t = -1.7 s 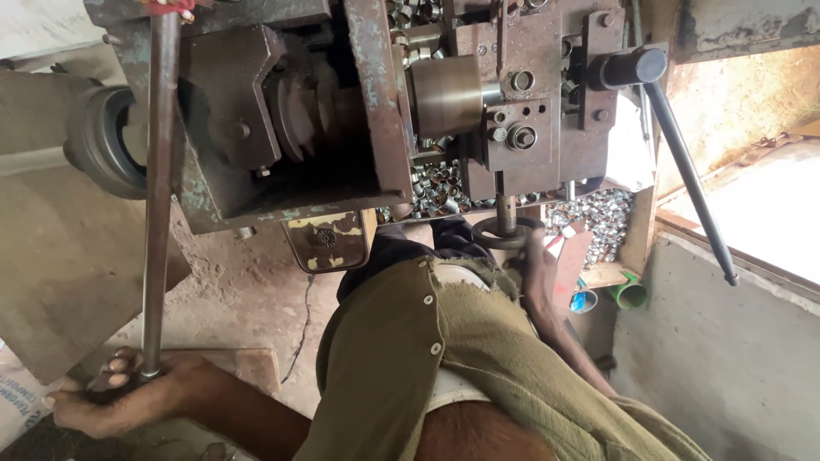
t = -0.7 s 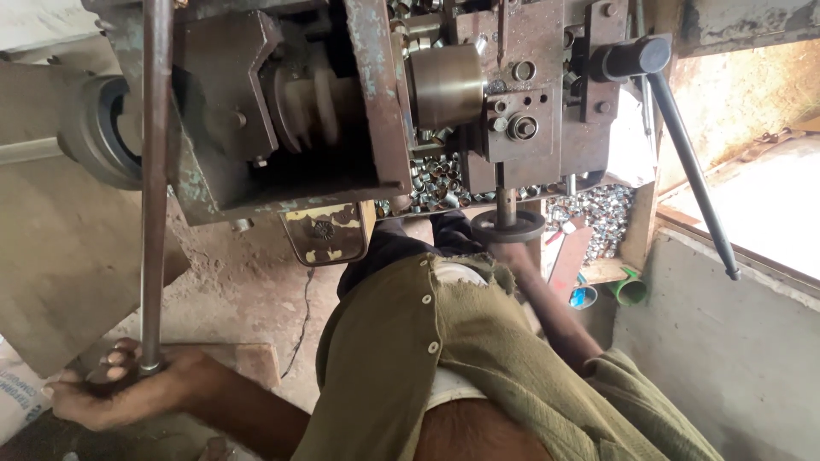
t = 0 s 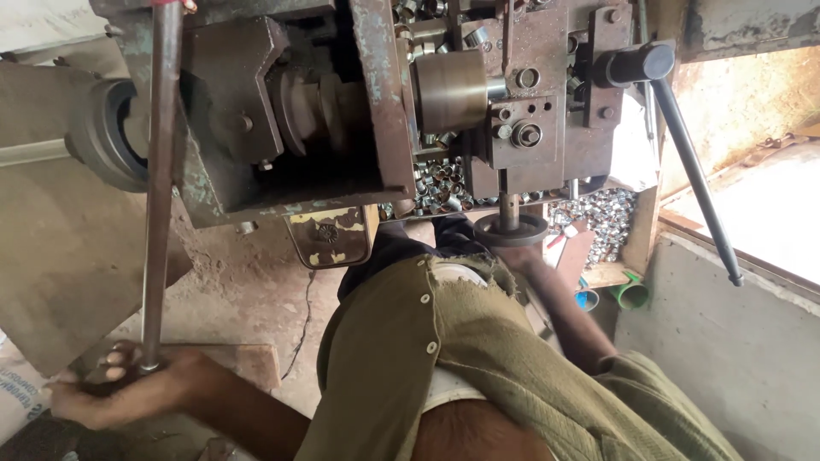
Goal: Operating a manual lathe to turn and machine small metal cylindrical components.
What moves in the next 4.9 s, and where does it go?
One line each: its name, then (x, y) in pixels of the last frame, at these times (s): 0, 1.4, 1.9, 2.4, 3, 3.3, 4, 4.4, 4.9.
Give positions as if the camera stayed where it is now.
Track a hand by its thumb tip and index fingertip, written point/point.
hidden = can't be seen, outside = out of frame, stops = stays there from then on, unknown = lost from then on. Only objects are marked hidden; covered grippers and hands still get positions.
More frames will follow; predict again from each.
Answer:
left hand: (147, 362)/(67, 387) (93, 408)/(54, 379) (129, 364)/(62, 386) (124, 357)/(67, 390) (118, 381)/(60, 385) (115, 381)/(59, 381) (141, 356)/(70, 382) (129, 372)/(79, 374) (140, 378)/(65, 381)
right hand: (489, 243)/(488, 232) (550, 228)/(527, 251) (528, 247)/(516, 249) (478, 241)/(477, 236) (511, 244)/(503, 242) (564, 224)/(535, 245) (485, 236)/(483, 232) (484, 236)/(481, 233) (513, 247)/(501, 243)

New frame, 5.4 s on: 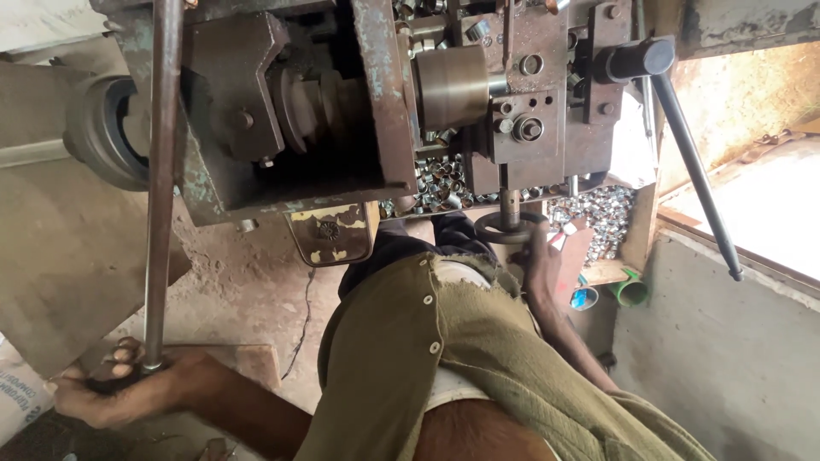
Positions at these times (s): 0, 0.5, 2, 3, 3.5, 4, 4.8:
left hand: (138, 373)/(66, 380) (128, 366)/(67, 381) (125, 387)/(62, 385) (112, 394)/(67, 376) (121, 361)/(63, 387) (114, 371)/(60, 392) (117, 370)/(66, 395)
right hand: (541, 229)/(519, 235) (570, 221)/(549, 255) (503, 235)/(503, 225) (560, 222)/(533, 246) (534, 244)/(518, 250) (497, 239)/(483, 231) (562, 229)/(532, 229)

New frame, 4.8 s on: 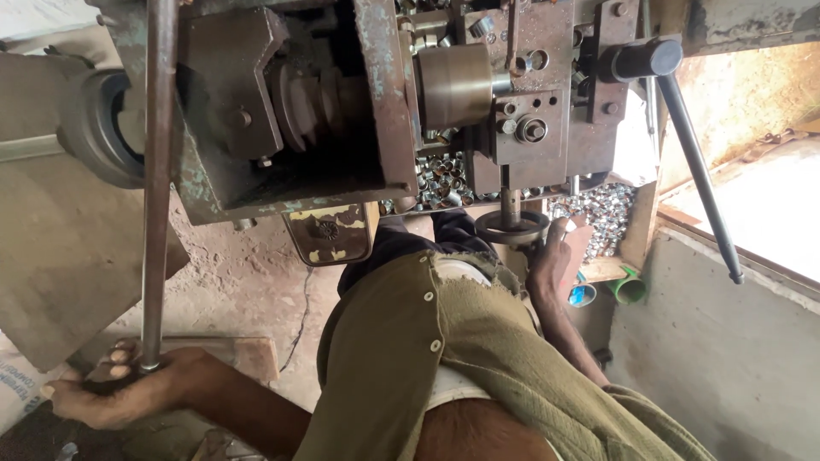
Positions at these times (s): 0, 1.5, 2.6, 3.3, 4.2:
left hand: (112, 364)/(61, 389) (131, 354)/(59, 388) (109, 373)/(58, 381) (109, 373)/(70, 380) (131, 350)/(67, 384)
right hand: (565, 222)/(534, 222) (490, 237)/(492, 229) (571, 219)/(549, 253) (535, 245)/(524, 241) (505, 230)/(503, 222)

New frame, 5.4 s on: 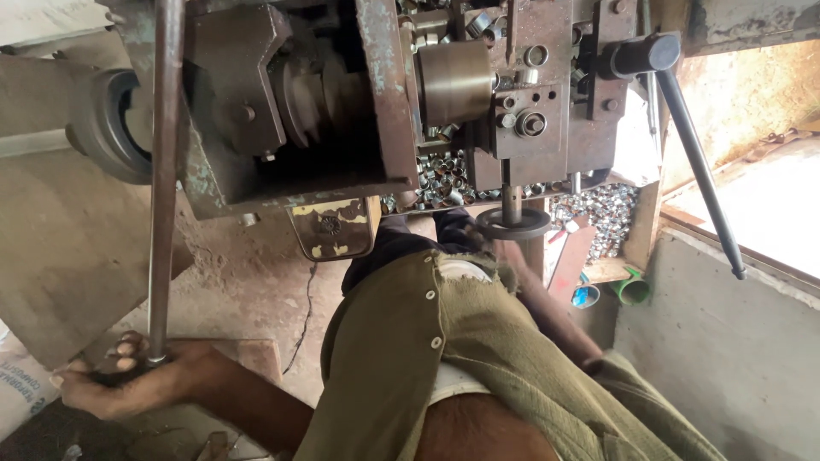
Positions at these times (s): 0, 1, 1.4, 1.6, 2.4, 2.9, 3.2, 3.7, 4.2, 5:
left hand: (136, 346)/(73, 380) (143, 371)/(69, 375) (134, 354)/(69, 384) (130, 353)/(69, 382) (133, 346)/(73, 381) (139, 349)/(88, 381) (121, 354)/(67, 382) (122, 353)/(67, 382) (120, 357)/(69, 382) (122, 367)/(74, 381)
right hand: (489, 231)/(482, 231) (527, 239)/(520, 226) (549, 226)/(522, 237) (566, 220)/(535, 228) (510, 225)/(506, 228) (501, 231)/(486, 229) (504, 246)/(499, 234) (539, 226)/(516, 243) (568, 220)/(540, 251) (493, 256)/(489, 237)

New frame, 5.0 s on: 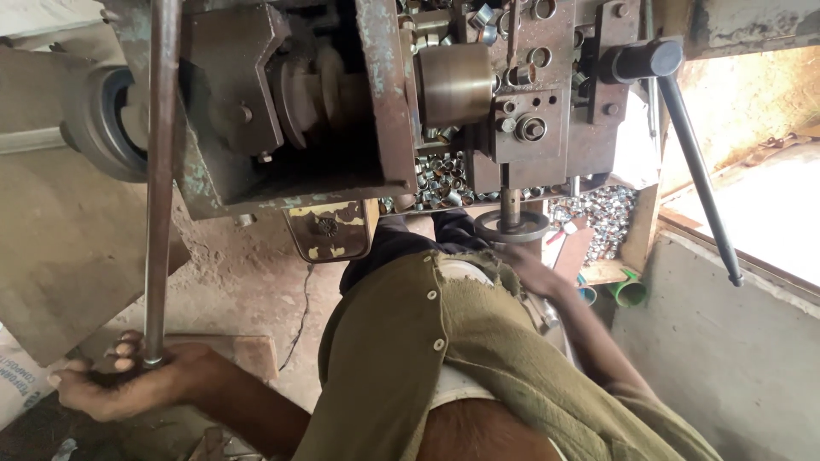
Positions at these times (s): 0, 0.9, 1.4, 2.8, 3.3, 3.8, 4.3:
left hand: (122, 360)/(72, 374) (110, 388)/(78, 375) (106, 407)/(72, 368) (126, 363)/(71, 379) (110, 361)/(62, 380) (114, 374)/(70, 379) (117, 364)/(66, 377)
right hand: (497, 254)/(493, 234) (502, 244)/(500, 237) (569, 222)/(536, 239) (499, 237)/(499, 228) (502, 246)/(495, 250) (568, 223)/(539, 255) (496, 235)/(504, 229)

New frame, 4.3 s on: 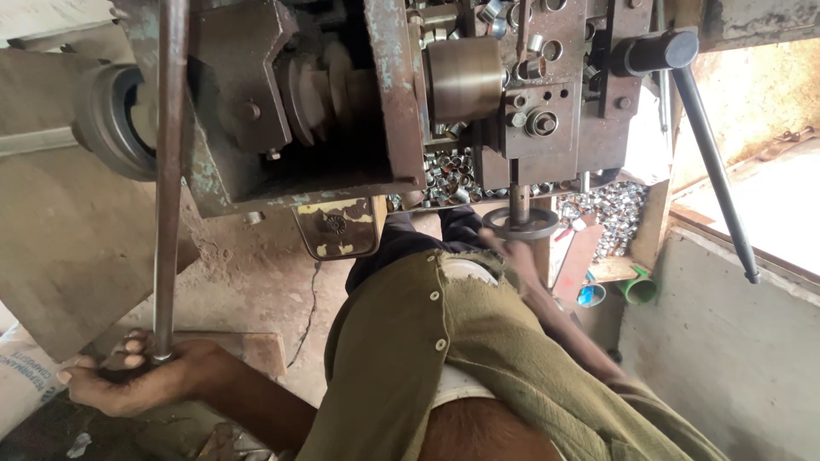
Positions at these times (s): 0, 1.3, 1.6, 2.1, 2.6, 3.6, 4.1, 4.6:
left hand: (120, 354)/(70, 366) (134, 360)/(73, 374) (124, 345)/(76, 375) (123, 353)/(78, 371) (111, 370)/(81, 362) (141, 348)/(79, 371) (129, 372)/(80, 367) (124, 386)/(84, 366)
right hand: (500, 228)/(508, 223) (505, 230)/(497, 226) (574, 217)/(539, 215) (576, 214)/(549, 244) (537, 235)/(529, 238) (499, 235)/(501, 224) (584, 215)/(547, 229) (524, 228)/(517, 231)

